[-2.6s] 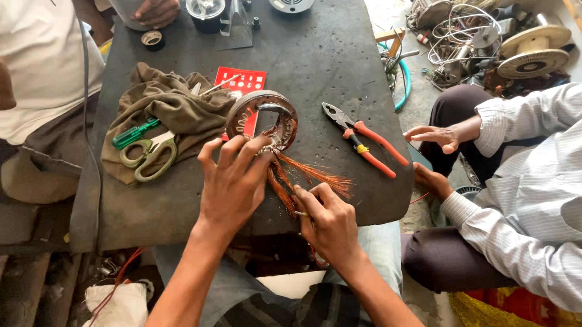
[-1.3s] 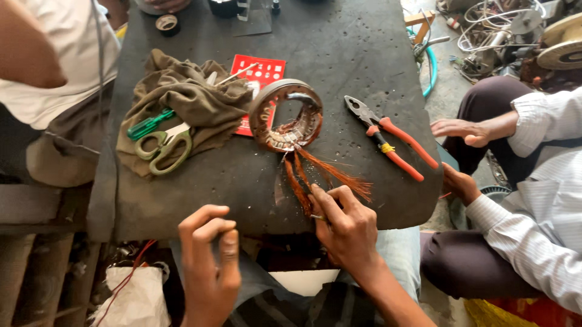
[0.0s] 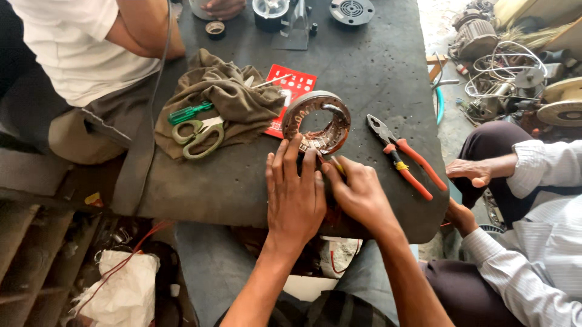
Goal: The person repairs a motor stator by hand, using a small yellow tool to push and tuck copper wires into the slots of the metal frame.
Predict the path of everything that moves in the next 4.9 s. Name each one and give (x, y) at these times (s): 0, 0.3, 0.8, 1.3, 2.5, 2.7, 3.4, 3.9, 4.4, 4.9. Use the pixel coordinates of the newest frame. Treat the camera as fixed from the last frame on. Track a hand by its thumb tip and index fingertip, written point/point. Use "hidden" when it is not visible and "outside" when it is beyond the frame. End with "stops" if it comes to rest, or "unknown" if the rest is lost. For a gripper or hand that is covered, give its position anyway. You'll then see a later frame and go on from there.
round metal motor stator with copper wires: (316, 124) (316, 123) (313, 124) (317, 126) (335, 122) (330, 123) (321, 124) (319, 124) (326, 122) (319, 124)
small yellow screwdriver: (337, 165) (372, 195) hidden hidden (359, 183) stops
left hand: (320, 174)/(312, 147) (319, 174)/(311, 146) (318, 177)/(311, 150) (314, 179)/(312, 149) (326, 181)/(330, 166) (328, 181)/(325, 171) (320, 188)/(319, 193) (298, 222)/(303, 229) (334, 198)/(327, 173) (332, 203)/(330, 221)
right hand: (326, 165)/(333, 170) (356, 191)/(354, 201) (431, 204)/(416, 204) (328, 166)/(329, 154) (349, 181)/(344, 164) stops

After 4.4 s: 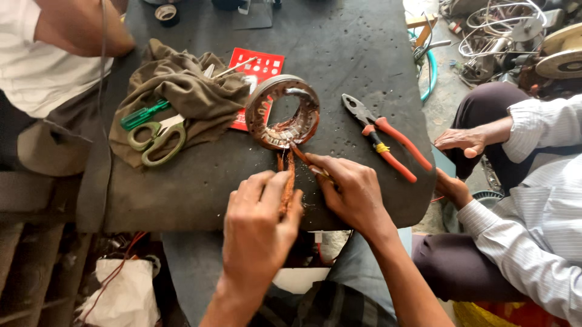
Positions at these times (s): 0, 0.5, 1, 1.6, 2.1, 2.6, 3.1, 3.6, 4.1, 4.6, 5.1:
small yellow screwdriver: (328, 176) (327, 176) (323, 171) (319, 165) stops
left hand: (297, 196)/(285, 171) (298, 201)/(300, 218) (300, 211)/(292, 227) (301, 212)/(293, 225) (280, 170)/(255, 151) (272, 173)/(276, 161) (285, 177)/(281, 176) (279, 175)/(279, 174) (275, 176)/(274, 175) (284, 183)/(281, 180) (294, 194)/(285, 187)
right hand: (316, 173)/(310, 155) (315, 172)/(309, 156) (313, 172)/(321, 144) (297, 165)/(295, 177) (290, 169)/(287, 172) (289, 168)/(292, 169) (289, 165)/(288, 172) (297, 164)/(299, 180) (297, 159)/(298, 175) (303, 171)/(303, 177) (291, 160)/(291, 170)

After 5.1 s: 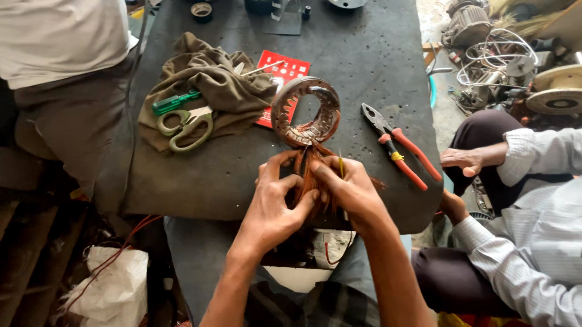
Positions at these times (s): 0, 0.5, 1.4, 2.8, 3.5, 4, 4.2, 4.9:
round metal motor stator with copper wires: (306, 113) (314, 122) (313, 123) (311, 125) (315, 127) stops
small yellow screwdriver: (341, 167) (350, 203) hidden hidden hidden hidden hidden (399, 202)
left hand: (316, 196)/(306, 189) (307, 177)/(298, 183) (305, 118)/(288, 100) (302, 123)/(286, 104) (302, 125)/(284, 103) (307, 132)/(291, 104) stops
right hand: (314, 163)/(311, 173) (330, 197)/(328, 211) (353, 186)/(357, 178) (368, 160)/(367, 156) (317, 165)/(328, 162) (337, 188)/(348, 189) (348, 207)/(355, 206) (377, 181)/(382, 170)

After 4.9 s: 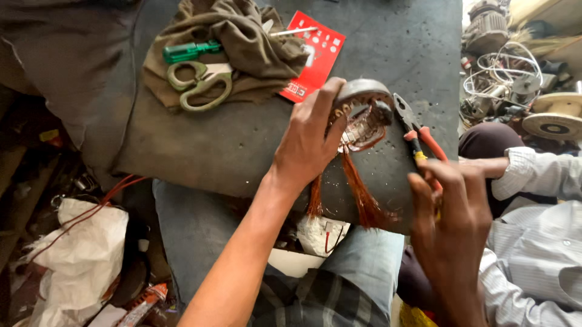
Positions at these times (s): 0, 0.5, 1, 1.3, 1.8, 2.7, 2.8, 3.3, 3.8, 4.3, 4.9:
round metal motor stator with copper wires: (360, 114) (363, 117) (353, 116) (363, 121) (366, 117) (360, 123) (364, 118) (372, 115) (366, 121) (365, 126) (361, 139)
left hand: (346, 116)/(341, 82) (347, 123)/(344, 86) (347, 113)/(337, 81) (354, 119)/(345, 86) (356, 118)/(344, 84) (348, 125)/(341, 90) (351, 121)/(339, 91) (352, 124)/(342, 96) (359, 126)/(342, 101) (361, 139)/(350, 111) (337, 156)/(331, 132)
right hand: (416, 183)/(424, 172) (368, 173)/(355, 153) (363, 175)/(353, 151) (368, 163)/(370, 155) (350, 155)/(355, 156) (384, 251)/(382, 258) (386, 263)/(383, 272) (321, 185)/(346, 165) (350, 188)/(351, 181) (361, 223)/(358, 217) (396, 275)/(390, 260)

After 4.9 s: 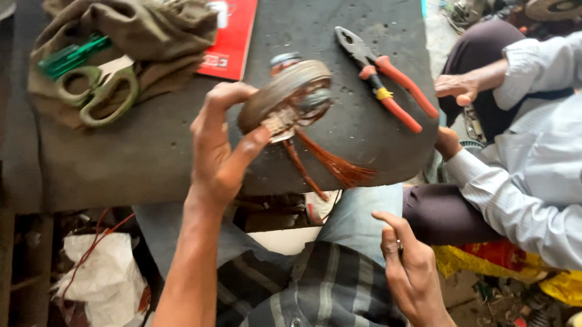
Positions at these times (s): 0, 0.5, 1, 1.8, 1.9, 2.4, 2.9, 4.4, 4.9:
round metal motor stator with copper wires: (286, 100) (270, 109) (253, 96) (247, 102) (248, 93) (243, 113) (244, 110) (241, 105) (234, 103)
small yellow screwdriver: hidden (371, 150) (328, 105) (303, 175) (303, 164) (292, 158) (273, 136) (265, 126) (282, 149)
left hand: (264, 130)/(249, 103) (237, 134)/(225, 108) (257, 146)/(197, 87) (261, 131)/(217, 107) (262, 125)/(217, 100) (240, 136)/(216, 119) (245, 134)/(217, 116) stops
right hand: (384, 230)/(376, 216) (326, 140)/(336, 98) (290, 92)/(281, 50) (293, 178)/(290, 149) (292, 166)/(292, 148) (282, 160)/(282, 137) (278, 156)/(275, 135) (275, 143)/(268, 126) (270, 138)/(260, 122)

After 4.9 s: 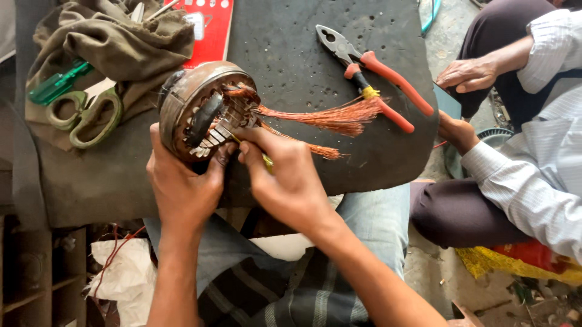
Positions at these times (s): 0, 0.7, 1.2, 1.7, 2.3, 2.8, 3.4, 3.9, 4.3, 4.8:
round metal motor stator with copper wires: (209, 112) (217, 117) (220, 116) (227, 114) (221, 117) (223, 113) stops
small yellow screwdriver: (262, 156) (258, 155) hidden hidden hidden hidden (275, 169) (251, 149) stops
right hand: (247, 146)/(236, 130) (250, 158)/(244, 140) (237, 142)/(235, 131) (246, 142)/(252, 144) (240, 151)/(234, 134) (240, 142)/(245, 141) (265, 166)/(262, 148) (261, 167)/(254, 146) (260, 168)/(251, 146) (257, 166)/(248, 153)

